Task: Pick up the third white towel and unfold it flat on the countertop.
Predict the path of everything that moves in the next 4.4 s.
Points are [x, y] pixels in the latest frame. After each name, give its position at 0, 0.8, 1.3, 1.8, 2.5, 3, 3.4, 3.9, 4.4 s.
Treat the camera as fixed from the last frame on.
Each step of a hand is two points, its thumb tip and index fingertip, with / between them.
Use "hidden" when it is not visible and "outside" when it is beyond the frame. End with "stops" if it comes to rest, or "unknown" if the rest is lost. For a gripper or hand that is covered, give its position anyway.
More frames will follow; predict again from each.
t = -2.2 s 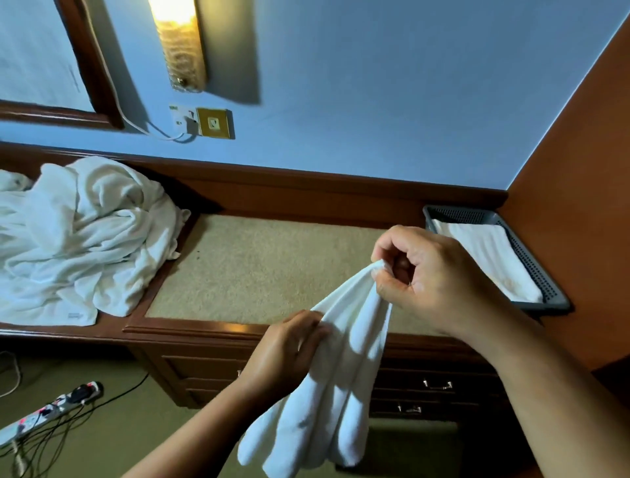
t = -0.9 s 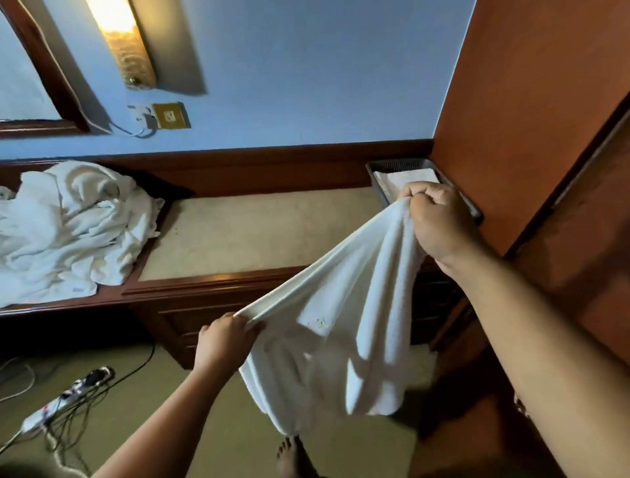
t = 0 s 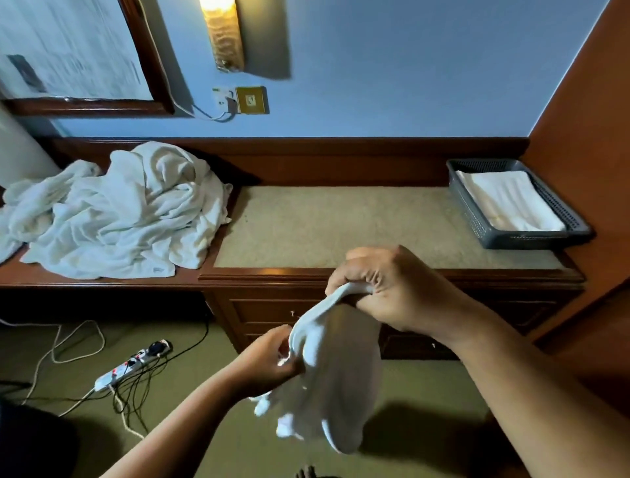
white towel: [330, 370] [364, 319] [431, 289] [471, 291] [394, 319] [368, 303] [374, 313] [360, 318] [373, 310]
left hand: [305, 362]/[300, 350] [378, 254]/[337, 205] [400, 240]/[409, 223] [453, 230]/[425, 244] [404, 243]/[370, 228] [347, 241]/[344, 234] [353, 238]/[352, 231] [351, 237]/[351, 230] [399, 253]/[411, 251]
right hand: [353, 295]/[330, 297] [363, 337]/[394, 309] [470, 269]/[481, 257] [479, 280]/[486, 280] [455, 322]/[478, 340] [451, 325]/[447, 320] [448, 333]/[470, 337] [455, 343]/[468, 345] [386, 308]/[387, 291]

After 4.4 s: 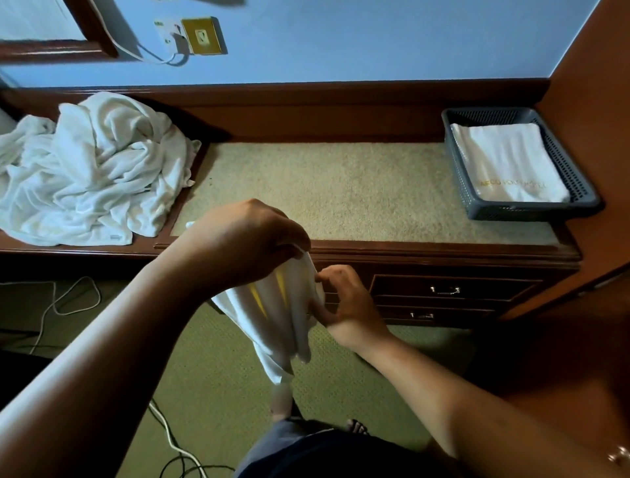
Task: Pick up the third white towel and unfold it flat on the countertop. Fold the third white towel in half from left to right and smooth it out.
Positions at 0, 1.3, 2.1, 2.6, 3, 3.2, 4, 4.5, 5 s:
white towel: [276, 310] [307, 285] [291, 295] [301, 296] [300, 195] [300, 177] [297, 206] [297, 206] [308, 200]
left hand: [297, 249]/[312, 246] [261, 232]/[252, 235] [126, 282]/[129, 282] [152, 265]/[153, 261] [169, 120]/[171, 119] [208, 94]/[206, 95] [300, 225]/[306, 209] [355, 213]/[356, 201] [378, 172]/[376, 155]
right hand: [306, 301]/[314, 280] [407, 272]/[407, 274] [451, 258]/[449, 243] [437, 245]/[430, 238] [421, 125]/[414, 116] [396, 94]/[398, 100] [379, 220]/[403, 210] [392, 201]/[414, 193] [386, 156]/[396, 165]

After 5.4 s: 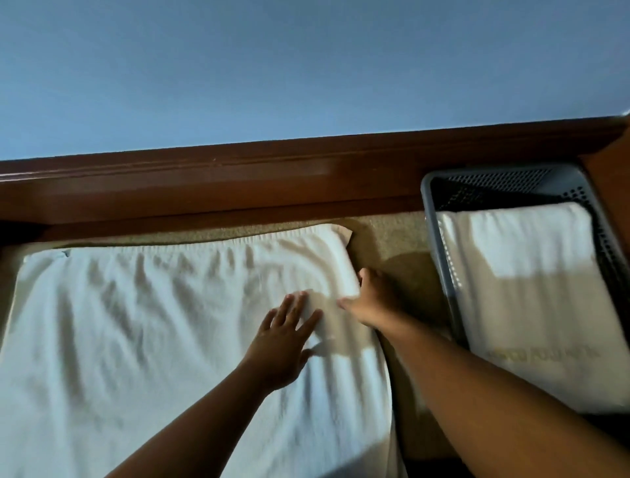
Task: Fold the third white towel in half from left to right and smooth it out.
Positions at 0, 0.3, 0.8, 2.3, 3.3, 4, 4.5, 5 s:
white towel: [197, 355] [190, 369] [189, 387] [193, 364] [221, 362] [221, 362] [227, 374] [219, 378]
left hand: [315, 348]/[319, 306] [330, 463]/[349, 414] outside [298, 450]/[305, 404] [292, 297]/[282, 252] outside outside outside
right hand: [337, 299]/[361, 272] [370, 440]/[389, 387] outside/[417, 448] [367, 408]/[392, 402] [342, 282]/[352, 251] outside/[149, 456] outside outside

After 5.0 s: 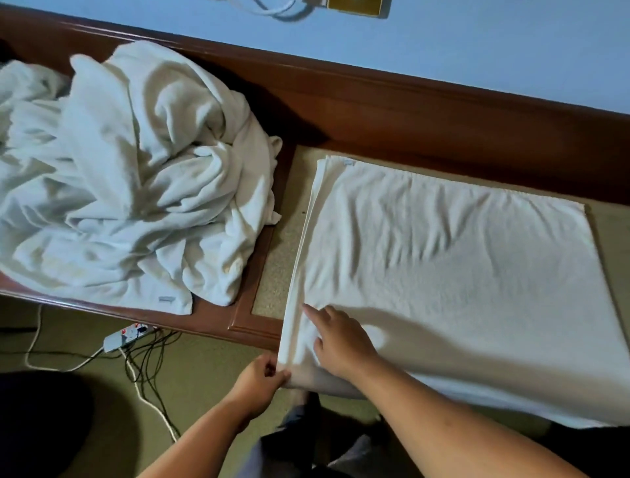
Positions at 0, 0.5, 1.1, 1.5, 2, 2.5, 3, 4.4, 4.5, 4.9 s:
white towel: [448, 291] [462, 295] [482, 300] [474, 304] [480, 322] [490, 322] [496, 328] [489, 291] stops
left hand: [287, 374]/[282, 375] [291, 386]/[285, 388] [422, 395]/[374, 391] [449, 412]/[423, 406] [434, 448]/[420, 448] outside outside [444, 408]/[436, 362] [441, 370]/[435, 324] [442, 250]/[423, 218]
right hand: [319, 337]/[303, 302] [321, 342]/[308, 337] [542, 405]/[536, 392] [514, 410]/[519, 407] outside/[481, 472] [526, 475]/[521, 476] outside [469, 384]/[475, 346] [463, 360]/[467, 325] [445, 257]/[462, 250]

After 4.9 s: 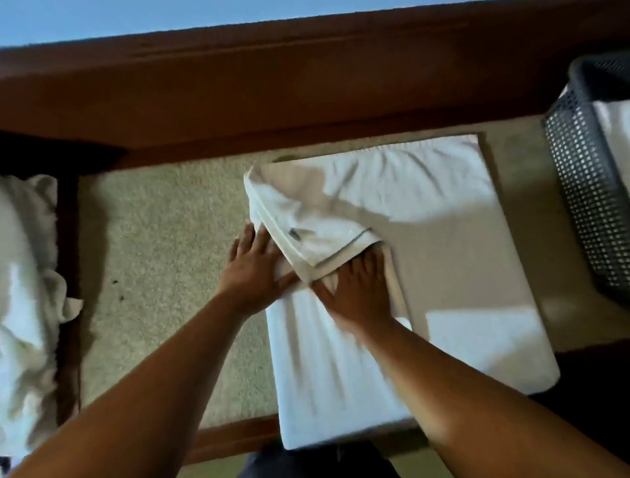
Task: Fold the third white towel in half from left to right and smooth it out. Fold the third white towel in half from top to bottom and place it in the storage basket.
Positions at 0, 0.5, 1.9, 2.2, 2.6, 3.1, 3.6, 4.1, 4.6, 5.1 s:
white towel: [394, 286] [394, 286] [394, 286] [380, 288] [377, 295] [336, 306] [328, 295] [319, 286] [317, 291] [321, 284]
left hand: [305, 273]/[281, 227] [274, 175]/[244, 147] [390, 413]/[370, 370] [388, 411]/[373, 368] [366, 410]/[371, 381] [304, 402]/[308, 434] [320, 424]/[308, 432] [341, 461]/[332, 454] [331, 454]/[319, 459] outside/[355, 440]
right hand: [314, 277]/[341, 250] [317, 189]/[337, 152] [521, 351]/[539, 319] [519, 370]/[523, 352] [507, 392]/[513, 374] outside/[329, 443] [402, 475]/[399, 436] [409, 426]/[408, 421] [407, 476]/[413, 464] outside/[438, 435]

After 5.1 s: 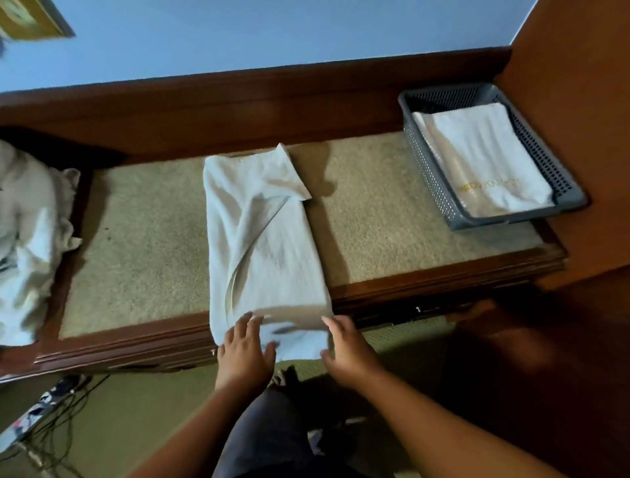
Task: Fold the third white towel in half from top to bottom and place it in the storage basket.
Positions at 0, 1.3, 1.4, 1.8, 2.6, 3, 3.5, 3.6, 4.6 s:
white towel: [266, 256] [290, 288] [290, 288] [290, 288] [286, 280] [276, 274] [275, 277] [275, 277] [270, 312]
left hand: [275, 340]/[260, 315] [232, 205]/[223, 185] [229, 193]/[214, 173] [208, 159]/[212, 157] [224, 195]/[215, 211] [240, 293]/[229, 303] [275, 401]/[265, 400] [273, 413]/[264, 405] outside
right hand: [321, 349]/[324, 315] [250, 212]/[258, 186] [247, 197]/[255, 174] [242, 159]/[250, 146] [276, 198]/[299, 192] [297, 268]/[305, 274] [324, 372]/[328, 367] [329, 385]/[334, 384] outside

